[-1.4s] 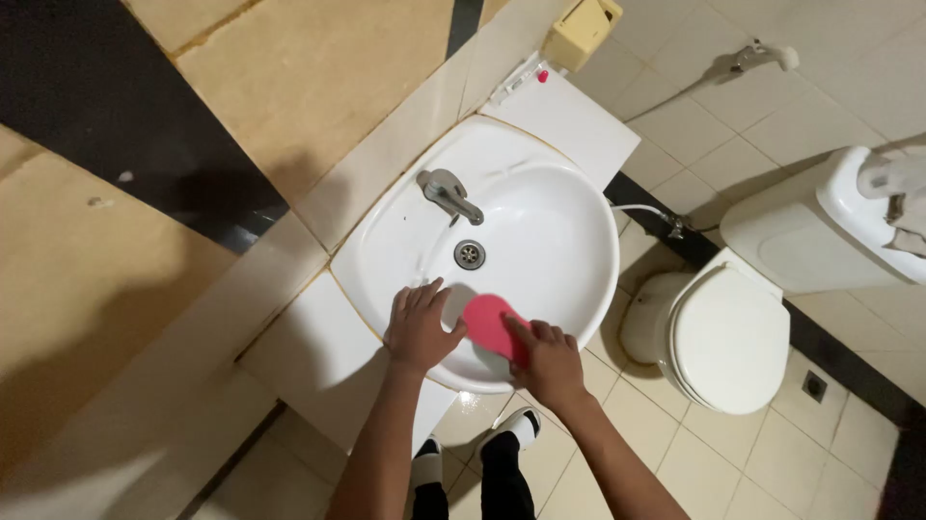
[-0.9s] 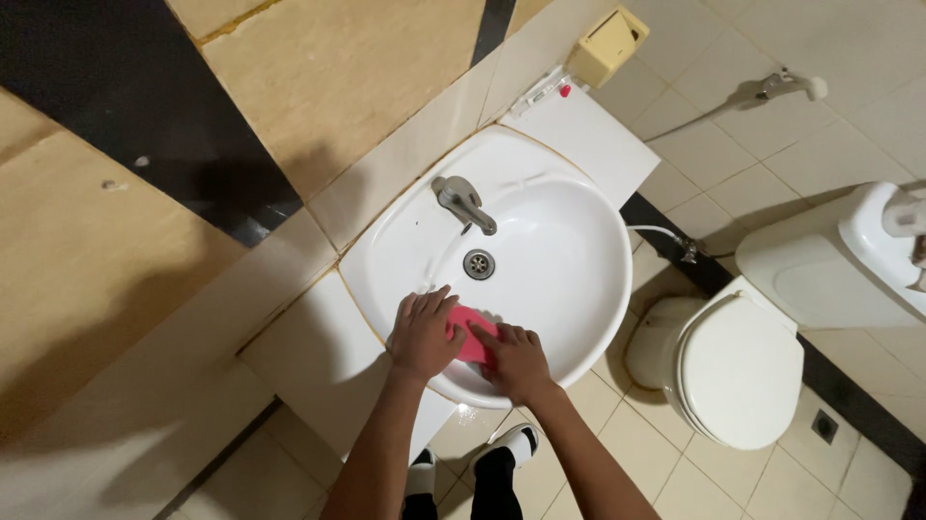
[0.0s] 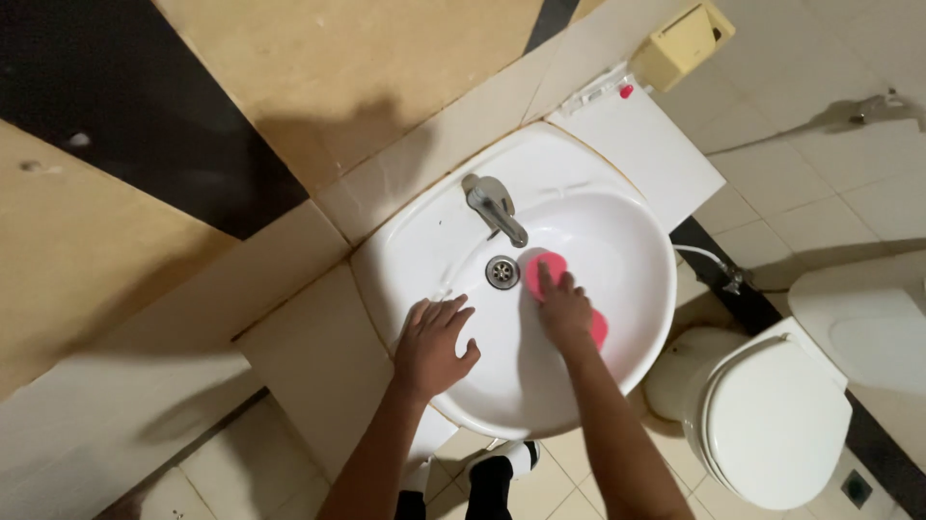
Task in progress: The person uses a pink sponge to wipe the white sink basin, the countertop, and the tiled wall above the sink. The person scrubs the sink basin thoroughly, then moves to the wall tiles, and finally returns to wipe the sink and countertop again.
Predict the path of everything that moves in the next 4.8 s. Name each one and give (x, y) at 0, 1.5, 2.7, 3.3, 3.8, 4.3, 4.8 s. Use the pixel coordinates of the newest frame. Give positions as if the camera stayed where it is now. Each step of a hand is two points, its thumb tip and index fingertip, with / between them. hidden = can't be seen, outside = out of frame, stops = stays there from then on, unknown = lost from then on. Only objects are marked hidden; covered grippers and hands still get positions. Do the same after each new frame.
pink and green sponge: (566, 300) (549, 399) (525, 399) (515, 390) (512, 381) stops
left hand: (471, 341)/(469, 310) (471, 345)/(463, 314) (470, 340)/(461, 312) (467, 344)/(458, 309) (466, 371)/(464, 331) (432, 378)/(456, 318) (434, 370)/(447, 313)
right hand: (542, 302)/(544, 262) (509, 408)/(510, 363) (491, 395)/(500, 359) (484, 382)/(494, 351) (481, 371)/(490, 344) stops

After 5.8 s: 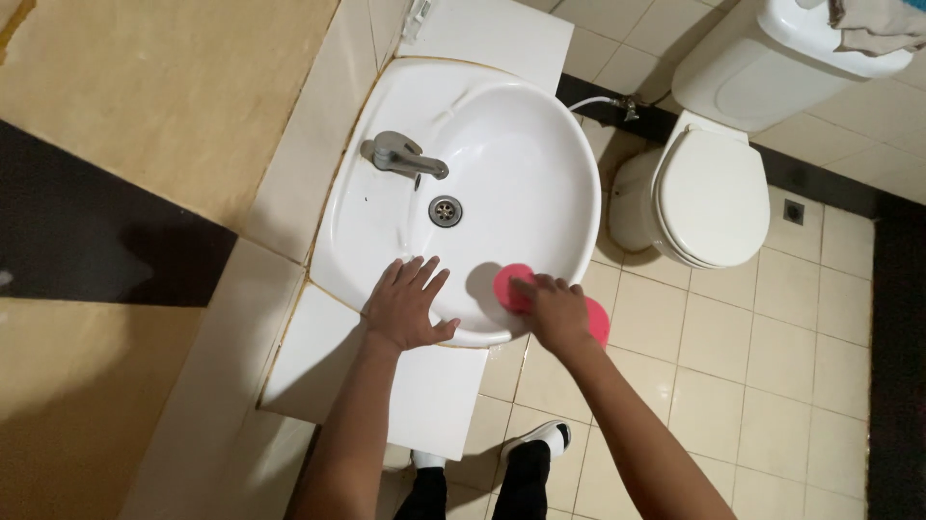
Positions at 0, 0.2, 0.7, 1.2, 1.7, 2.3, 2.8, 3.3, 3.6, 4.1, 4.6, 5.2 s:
pink and green sponge: (551, 305) (531, 307) (555, 292) (532, 308) (489, 318) (500, 332) (477, 359) (429, 409) (407, 425) (372, 376) (394, 397) (417, 431)
left hand: (454, 321)/(442, 270) (451, 320)/(443, 268) (450, 318)/(442, 267) (449, 319)/(438, 270) (449, 321)/(443, 267) (440, 318)/(432, 276) (425, 342)/(420, 301) (400, 434)/(384, 384) (414, 439)/(396, 401) (372, 383)/(361, 348) (389, 403)/(384, 371) (415, 445)/(407, 401)
right hand: (520, 319)/(515, 284) (494, 312)/(498, 285) (529, 301)/(523, 281) (505, 313)/(498, 293) (459, 320)/(462, 310) (466, 341)/(466, 302) (453, 376)/(447, 328) (403, 440)/(390, 402) (436, 477)/(413, 428) (388, 419)/(377, 371) (407, 426)/(396, 393) (429, 483)/(422, 428)

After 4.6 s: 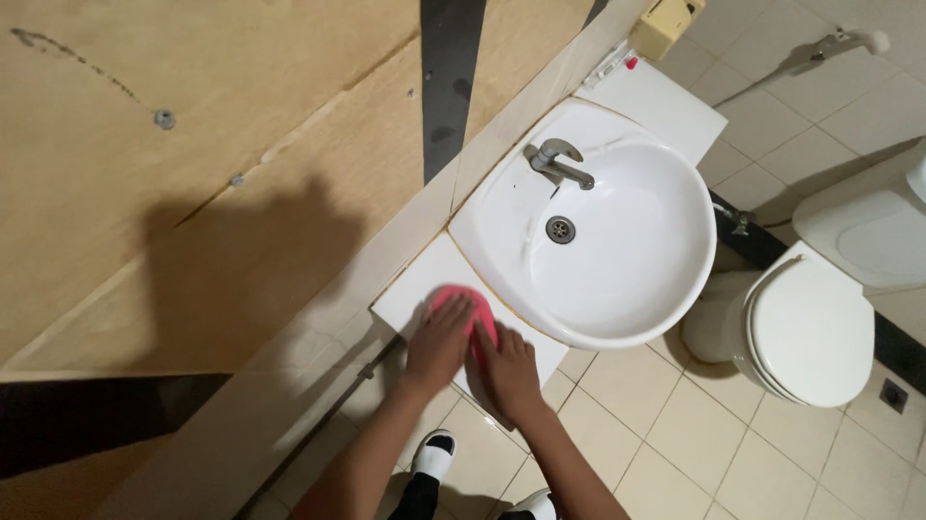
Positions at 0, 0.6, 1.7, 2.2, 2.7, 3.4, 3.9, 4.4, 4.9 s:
pink and green sponge: (473, 326) (491, 357) (484, 369) (471, 367) (449, 296) (492, 343) (498, 374) (460, 356) (535, 327)
left hand: (466, 331)/(471, 302) (485, 370)/(488, 330) (491, 387)/(474, 331) (468, 390)/(467, 335) (445, 306)/(449, 265) (493, 360)/(484, 314) (501, 396)/(489, 349) (462, 372)/(446, 326) (535, 345)/(527, 302)
right hand: (478, 356)/(478, 321) (488, 408)/(499, 354) (509, 426)/(495, 375) (489, 412)/(478, 378) (470, 335)/(456, 305) (515, 391)/(506, 352) (511, 423)/(509, 387) (476, 398)/(474, 366) (544, 375)/(551, 329)

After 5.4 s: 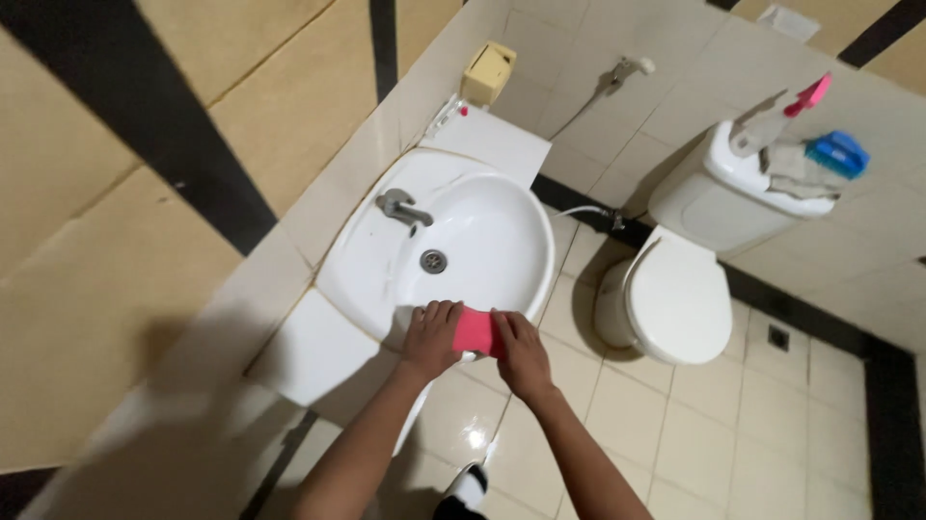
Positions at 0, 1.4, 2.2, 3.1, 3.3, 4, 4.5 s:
pink and green sponge: (475, 331) (502, 116) (521, 88) (515, 63) (507, 70) (488, 103) (436, 160)
left hand: (457, 351)/(457, 306) (494, 130)/(490, 93) (507, 90)/(511, 72) (501, 64)/(502, 53) (491, 74)/(494, 62) (469, 104)/(470, 95) (415, 171)/(413, 152)
right hand: (507, 352)/(495, 311) (511, 143)/(519, 101) (534, 104)/(534, 79) (527, 78)/(527, 54) (513, 85)/(517, 56) (496, 121)/(498, 88) (453, 172)/(445, 144)

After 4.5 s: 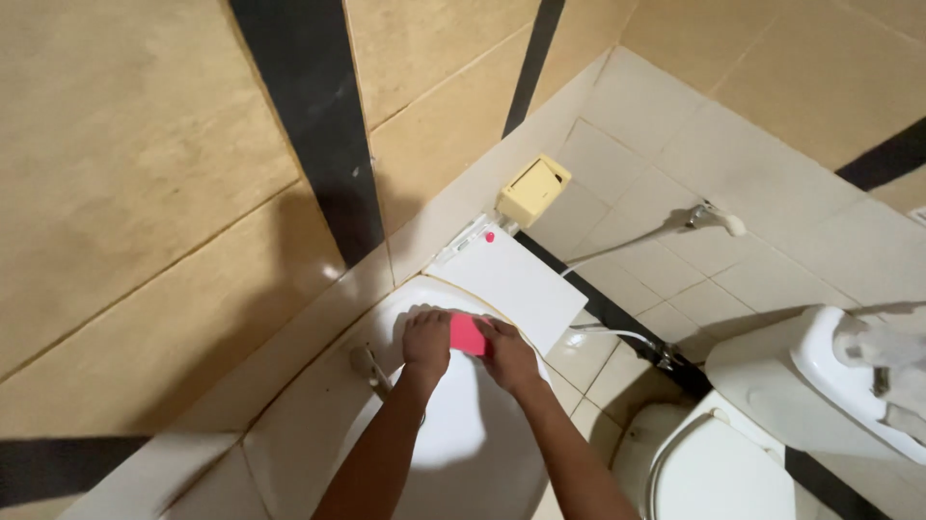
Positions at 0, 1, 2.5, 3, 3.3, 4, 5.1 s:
pink and green sponge: (464, 332) (295, 402) outside outside outside outside outside
left hand: (439, 335)/(444, 313) (267, 423)/(252, 386) outside outside outside outside outside
right hand: (476, 355)/(478, 320) (331, 430)/(308, 368) outside outside outside outside outside

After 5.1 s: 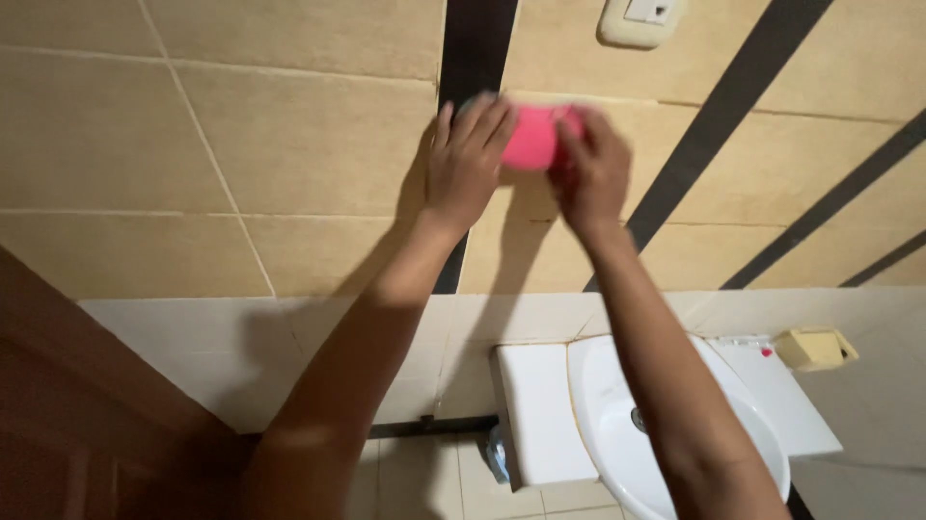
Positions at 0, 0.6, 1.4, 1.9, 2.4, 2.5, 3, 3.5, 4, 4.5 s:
pink and green sponge: (528, 137) (518, 196) (495, 309) (595, 115) (559, 210) (553, 229) (569, 210) (595, 148) (548, 254) (647, 143)
left hand: (496, 146)/(513, 108) (495, 217)/(501, 178) (476, 329)/(482, 289) (555, 152)/(574, 85) (528, 238)/(544, 192) (525, 255)/(540, 212) (533, 226)/(557, 187) (552, 181)/(581, 126) (518, 279)/(534, 240) (608, 172)/(637, 120)
right hand: (559, 150)/(558, 115) (529, 217)/(531, 180) (512, 329)/(511, 290) (607, 148)/(629, 90) (569, 238)/(578, 200) (564, 253)/(572, 216) (592, 234)/(595, 194) (608, 183)/(619, 132) (566, 273)/(564, 238) (667, 181)/(681, 126)

